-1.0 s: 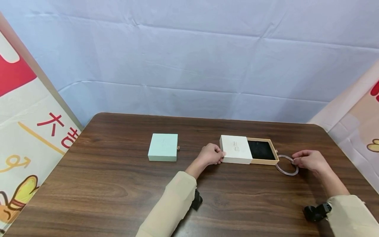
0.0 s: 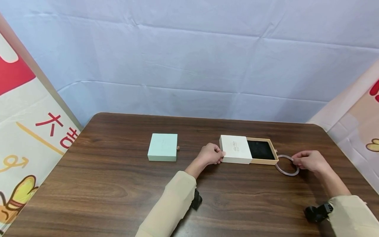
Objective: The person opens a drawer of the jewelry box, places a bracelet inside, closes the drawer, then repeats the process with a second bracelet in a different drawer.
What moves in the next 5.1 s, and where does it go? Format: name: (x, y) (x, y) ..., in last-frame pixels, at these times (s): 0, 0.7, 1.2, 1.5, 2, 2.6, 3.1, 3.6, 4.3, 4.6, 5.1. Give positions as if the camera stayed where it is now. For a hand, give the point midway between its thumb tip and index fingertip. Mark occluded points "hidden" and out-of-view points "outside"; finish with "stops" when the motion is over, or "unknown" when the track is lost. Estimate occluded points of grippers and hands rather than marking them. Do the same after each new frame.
pale lavender bangle bracelet: (287, 165) hidden hidden hidden (293, 159) (288, 154) (280, 151) (275, 150) stops

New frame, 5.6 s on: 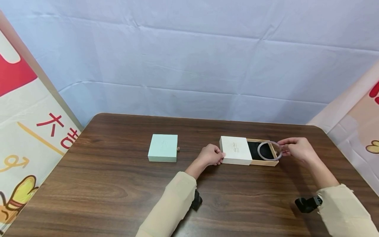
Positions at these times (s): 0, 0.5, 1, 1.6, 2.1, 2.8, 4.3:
pale lavender bangle bracelet: (269, 151) (267, 151) (266, 151) (264, 151) (259, 152) stops
right hand: (283, 145) (281, 145) (280, 145) (277, 146) (276, 148) (279, 147) (280, 154)

